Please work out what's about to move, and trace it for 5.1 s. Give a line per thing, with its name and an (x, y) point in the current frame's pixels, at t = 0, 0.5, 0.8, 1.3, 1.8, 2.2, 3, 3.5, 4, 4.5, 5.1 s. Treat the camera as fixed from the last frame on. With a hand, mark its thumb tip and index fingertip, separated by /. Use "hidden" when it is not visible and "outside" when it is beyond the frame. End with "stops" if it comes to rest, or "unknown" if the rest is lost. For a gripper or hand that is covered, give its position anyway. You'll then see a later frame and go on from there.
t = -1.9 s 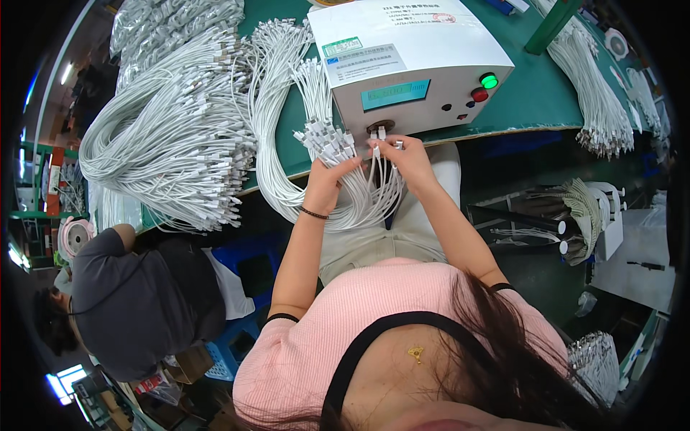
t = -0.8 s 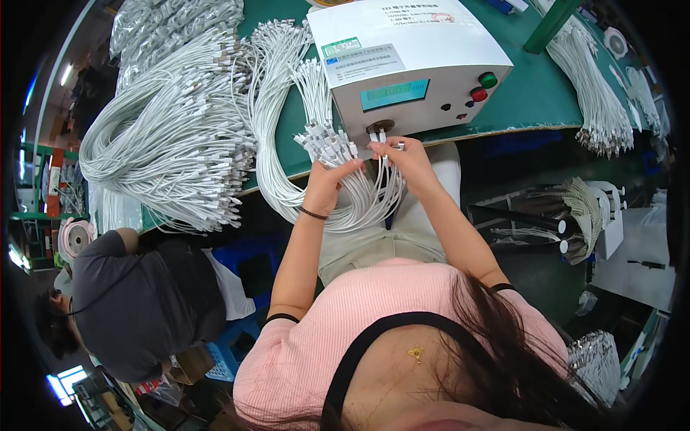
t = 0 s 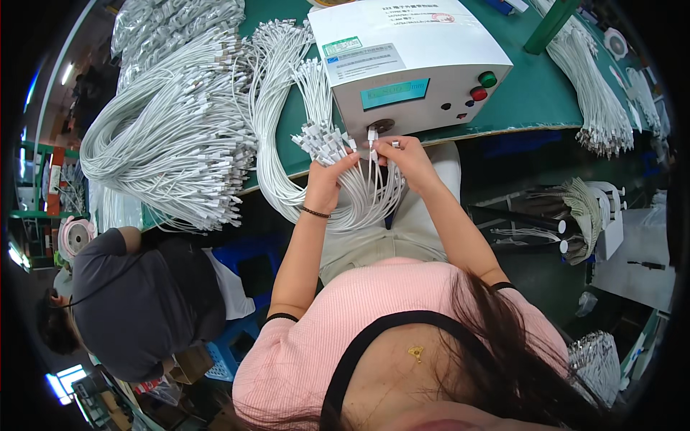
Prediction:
right hand: (375, 144)/(369, 148) (372, 140)/(365, 142) (368, 153)/(365, 156) (366, 142)/(366, 150) (372, 152)/(367, 153) (374, 165)/(366, 166) (375, 137)/(371, 141) (376, 142)/(371, 144) (369, 146)/(367, 148) (372, 147)/(371, 147) (373, 136)/(370, 141)

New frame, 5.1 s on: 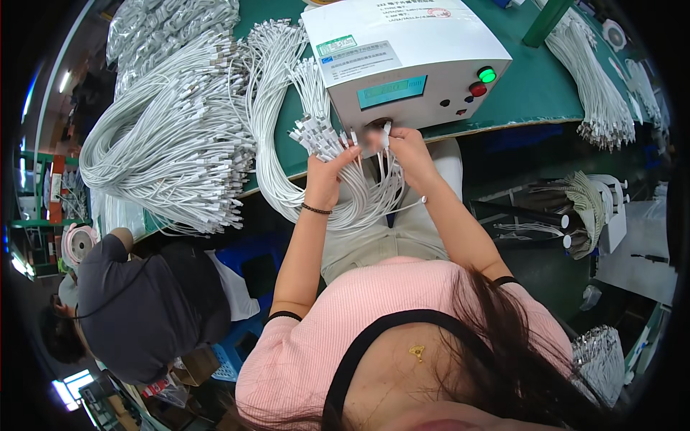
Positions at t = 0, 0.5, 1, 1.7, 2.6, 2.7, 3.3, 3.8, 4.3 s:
left hand: (354, 149)/(351, 143) (356, 155)/(352, 149) (359, 154)/(354, 147) (355, 152)/(349, 148) (353, 155)/(350, 150) (355, 152)/(351, 148) (358, 163)/(358, 155) (354, 148)/(351, 144) (353, 154)/(353, 148)

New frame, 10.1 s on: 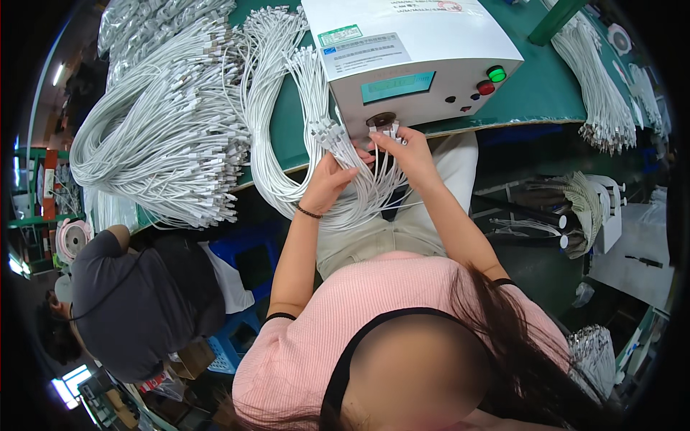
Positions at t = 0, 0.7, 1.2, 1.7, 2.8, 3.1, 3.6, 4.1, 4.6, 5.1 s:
left hand: (358, 163)/(356, 148) (360, 153)/(358, 148) (332, 139)/(335, 133) (359, 162)/(355, 150) (352, 148)/(351, 142) (353, 150)/(353, 143) (354, 149)/(354, 141) (358, 153)/(356, 144) (354, 152)/(353, 146) (370, 166)/(368, 159)
right hand: (375, 137)/(372, 138) (365, 149)/(363, 151) (377, 132)/(371, 133) (371, 137)/(367, 139) (372, 130)/(364, 133) (371, 131)/(363, 135) (375, 134)/(373, 139) (368, 142)/(366, 146) (375, 130)/(371, 133) (368, 146)/(366, 149)

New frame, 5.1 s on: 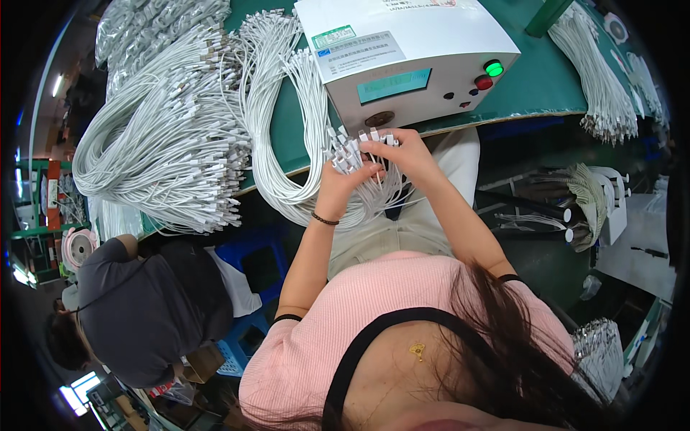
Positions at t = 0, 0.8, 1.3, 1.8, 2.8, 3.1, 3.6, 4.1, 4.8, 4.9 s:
left hand: (372, 165)/(369, 157) (360, 154)/(361, 146) (356, 151)/(356, 143) (363, 157)/(363, 149) (364, 161)/(362, 154) (360, 159)/(358, 151) (372, 169)/(371, 160) (364, 171)/(363, 167) (358, 153)/(358, 144) (358, 153)/(360, 143)
right hand: (368, 145)/(366, 148) (368, 142)/(367, 142) (376, 131)/(372, 132) (367, 143)/(366, 143) (372, 135)/(374, 138) (372, 132)/(373, 135) (368, 140)/(371, 140) (372, 137)/(375, 142) stops

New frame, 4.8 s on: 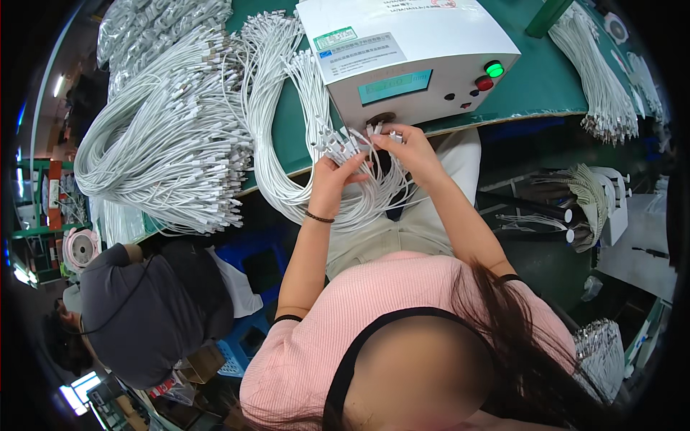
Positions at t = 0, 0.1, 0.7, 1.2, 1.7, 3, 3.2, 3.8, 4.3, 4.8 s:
left hand: (359, 156)/(360, 146) (360, 155)/(362, 145) (357, 152)/(358, 145) (365, 159)/(366, 152) (359, 152)/(358, 144) (357, 154)/(353, 146) (359, 156)/(356, 147) (365, 159)/(364, 153) (369, 166)/(367, 157) (361, 153)/(360, 143)
right hand: (374, 137)/(374, 140) (375, 137)/(373, 139) (378, 130)/(373, 135) (371, 146)/(369, 143) (375, 133)/(372, 139) (373, 127)/(373, 132) (373, 126)/(373, 132) (377, 134)/(374, 135) (367, 152)/(366, 152) (374, 131)/(372, 133)

